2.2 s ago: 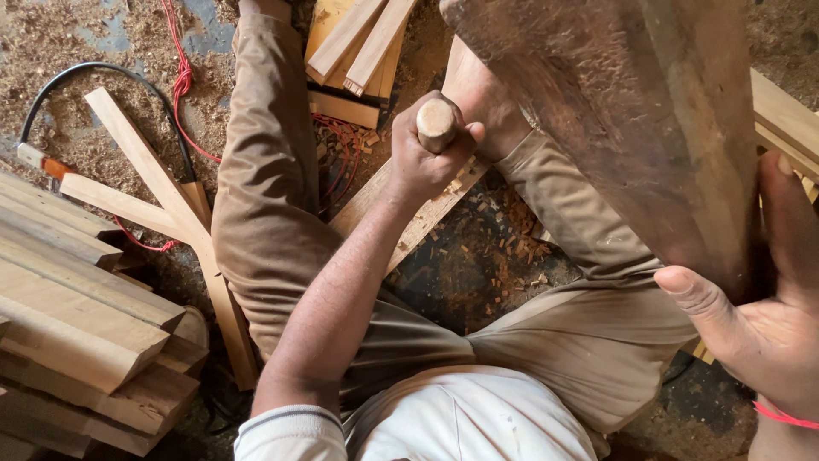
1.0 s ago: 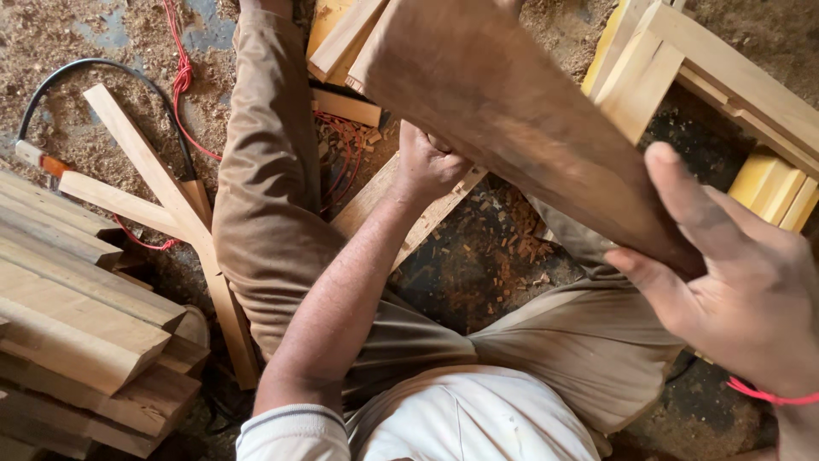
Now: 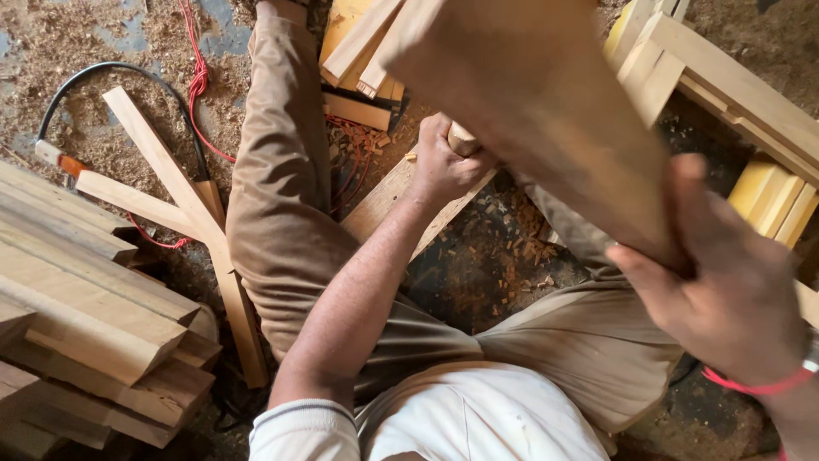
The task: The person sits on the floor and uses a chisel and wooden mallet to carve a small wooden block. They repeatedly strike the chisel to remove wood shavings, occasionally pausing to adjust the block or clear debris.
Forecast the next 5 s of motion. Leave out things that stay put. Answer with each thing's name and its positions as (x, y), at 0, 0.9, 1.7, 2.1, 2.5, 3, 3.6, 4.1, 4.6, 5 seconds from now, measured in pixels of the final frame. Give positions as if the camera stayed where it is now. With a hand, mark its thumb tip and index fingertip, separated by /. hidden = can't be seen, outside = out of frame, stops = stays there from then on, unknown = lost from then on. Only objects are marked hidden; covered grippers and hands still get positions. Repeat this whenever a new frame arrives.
dark wooden mallet: (544, 109) (554, 128) (521, 141) (519, 142) (521, 135) (541, 115) (544, 138) (563, 196) (524, 344) (498, 311)
wooden-handled chisel: (462, 140) (473, 144) (460, 155) (461, 155) (463, 154) (467, 140) (468, 149) (409, 124) (479, 268) (538, 303)
left hand: (501, 149)/(493, 125) (504, 157)/(501, 126) (505, 153)/(500, 131) (510, 155)/(487, 114) (505, 152)/(490, 119) (504, 153)/(498, 129) (505, 153)/(494, 125) (452, 116)/(432, 119) (491, 218)/(487, 232) (488, 212)/(437, 192)
right hand: (601, 252)/(650, 143) (622, 252)/(672, 158) (590, 256)/(623, 165) (584, 260)/(618, 169) (592, 257)/(621, 170) (603, 264)/(665, 179) (603, 258)/(645, 171) (587, 299)/(619, 225) (516, 346)/(523, 293) (564, 374)/(545, 356)

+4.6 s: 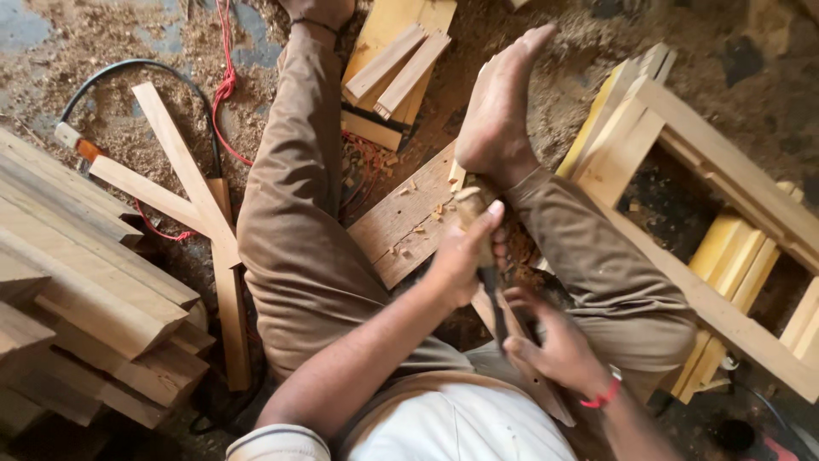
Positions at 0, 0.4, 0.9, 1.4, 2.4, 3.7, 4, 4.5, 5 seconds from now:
dark wooden mallet: (518, 352) (495, 318) (495, 318) (495, 318) (495, 318) (646, 346) (560, 328) stops
wooden-handled chisel: (484, 256) (535, 298) (593, 343) (585, 334) (595, 348) hidden (447, 165) (430, 175) (474, 116)
small pale wooden block: (457, 175) (457, 175) (439, 174) (430, 177) (411, 224) (429, 215) stops
left hand: (498, 210)/(493, 226) (494, 212)/(448, 192) (420, 202)/(408, 195) (390, 231)/(377, 198) (367, 236)/(381, 219) unknown
right hand: (512, 339)/(522, 291) (557, 366)/(539, 351) (615, 414)/(583, 384) (607, 403)/(576, 375) (620, 419)/(585, 391) outside/(635, 403) (579, 418)/(554, 385) (563, 384)/(544, 364) (563, 385)/(542, 367)

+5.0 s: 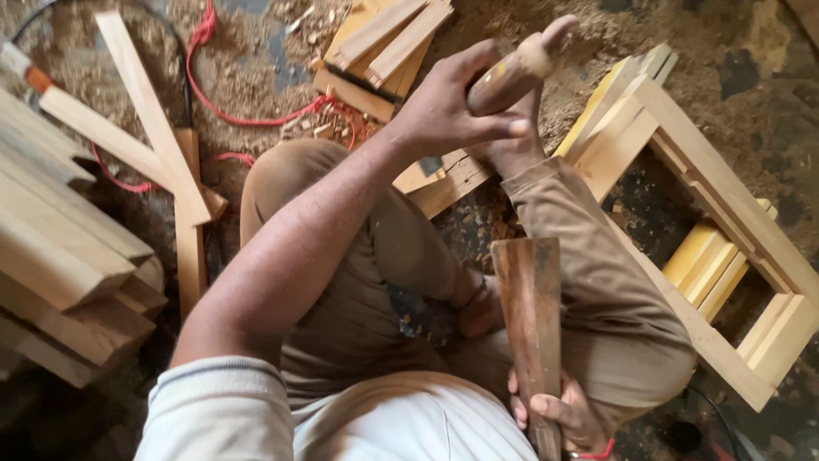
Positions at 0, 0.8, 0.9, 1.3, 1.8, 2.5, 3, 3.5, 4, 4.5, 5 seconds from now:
dark wooden mallet: (531, 333) (493, 279) (493, 282) (593, 249) (635, 231) (668, 154) (587, 150) (577, 152) (792, 341) (655, 129) (556, 160)
wooden-handled chisel: (486, 100) (505, 152) (507, 151) (505, 146) (503, 156) (501, 155) (495, 162) (494, 156) stops
left hand: (524, 128)/(507, 72) (532, 177)/(519, 153) (529, 177)/(519, 153) (515, 170)/(516, 147) (515, 177)/(520, 151) (514, 179)/(512, 153) (505, 183)/(508, 154) (506, 182)/(507, 140) (506, 179)/(509, 159) stops
right hand: (537, 397)/(516, 374) (493, 326)/(487, 306) (493, 328)/(486, 308) (549, 345)/(529, 313) (561, 303)/(570, 296) (614, 285)/(706, 225) (587, 267)/(658, 193) (588, 271)/(658, 200) (603, 268)/(673, 207) (588, 266)/(652, 200) (572, 266)/(627, 204)

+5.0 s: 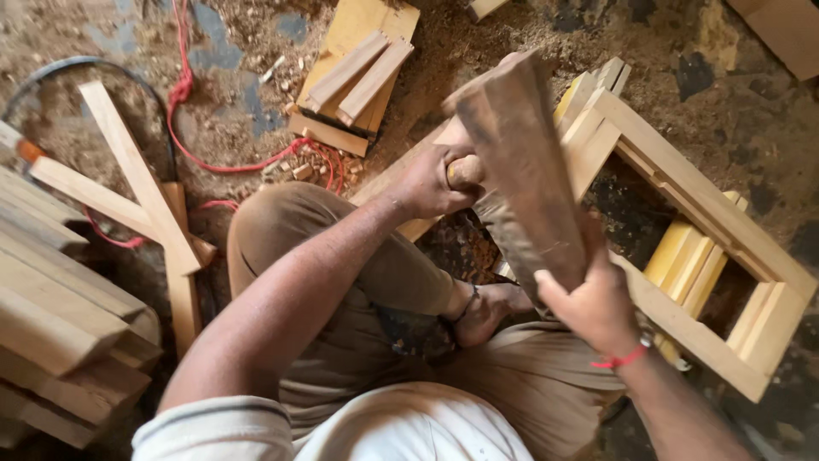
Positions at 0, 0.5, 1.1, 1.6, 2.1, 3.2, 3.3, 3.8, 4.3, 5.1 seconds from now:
dark wooden mallet: (527, 173) (771, 315) (753, 382) (532, 174) (766, 359) (638, 214) (642, 226) (637, 167) (569, 177) (557, 136)
wooden-handled chisel: (465, 172) (468, 177) (462, 173) (463, 169) (467, 143) (517, 134) (521, 131) (518, 136) (485, 119) (435, 166)
left hand: (479, 197)/(479, 177) (478, 199)/(479, 180) (471, 188)/(471, 173) (475, 194)/(479, 171) (479, 172)/(474, 151) (529, 152)/(518, 111) (527, 150)/(518, 113) (521, 155)/(514, 113) (518, 137)/(508, 114) (461, 183)/(449, 170)
right hand: (553, 274)/(597, 210) (537, 271)/(572, 213) (600, 284)/(634, 246) (549, 278)/(579, 225) (575, 283)/(618, 230) (590, 286)/(616, 258) (598, 273)/(625, 249) (595, 246)/(604, 238) (559, 266)/(569, 238) (573, 257)/(609, 208)

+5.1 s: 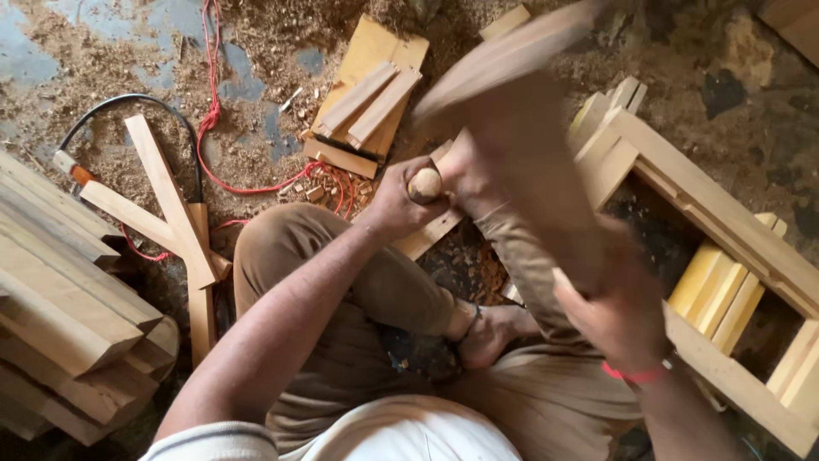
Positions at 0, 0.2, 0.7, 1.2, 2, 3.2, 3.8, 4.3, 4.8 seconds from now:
dark wooden mallet: (537, 154) (518, 202) (538, 244) (577, 244) (567, 227) (558, 224) (563, 230) (568, 229) (567, 222)
wooden-handled chisel: (425, 186) (426, 178) (510, 279) (542, 271) (538, 258) (527, 257) (529, 259) (535, 255) (535, 249)
small pale wooden block: (407, 238) (407, 238) (407, 238) (351, 204) (349, 177) (365, 114) (378, 185) (398, 187) (389, 205)
left hand: (450, 202)/(439, 189) (453, 181)/(439, 166) (507, 238)/(492, 210) (383, 186)/(378, 186) (406, 185)/(415, 173) (405, 139)/(383, 97) (351, 204)/(340, 182) (383, 202)/(380, 192) (380, 210)/(372, 192)
right hand: (559, 277)/(593, 226) (525, 293)/(541, 242) (526, 317)/(512, 292) (553, 295)/(529, 284) (551, 285)/(534, 272) (540, 283)/(523, 272) (543, 287)/(526, 273) (548, 287)/(531, 272) (548, 269)/(524, 261)

